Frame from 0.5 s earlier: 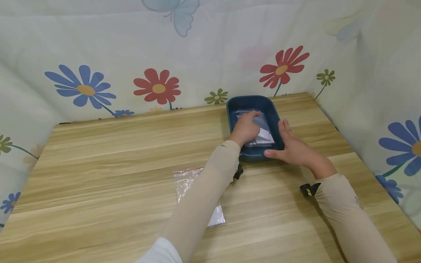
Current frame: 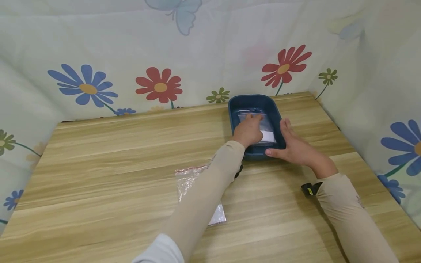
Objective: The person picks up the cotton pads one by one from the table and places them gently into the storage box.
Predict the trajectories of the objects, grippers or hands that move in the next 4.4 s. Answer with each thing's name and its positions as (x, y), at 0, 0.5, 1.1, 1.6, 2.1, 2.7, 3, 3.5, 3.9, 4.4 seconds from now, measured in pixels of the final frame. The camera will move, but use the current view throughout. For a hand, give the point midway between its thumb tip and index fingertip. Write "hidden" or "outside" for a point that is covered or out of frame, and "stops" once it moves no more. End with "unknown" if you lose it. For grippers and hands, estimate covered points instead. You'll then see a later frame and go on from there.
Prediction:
clear zip bag with white cotton pad: (188, 186) (188, 186) (200, 201) (202, 181) (202, 157) (191, 132) (185, 121) (178, 120) (170, 112) (179, 111)
left hand: (256, 125) (249, 122) (186, 176) (186, 156) (183, 133) (175, 124) (171, 122) (169, 121) (166, 118) (173, 119)

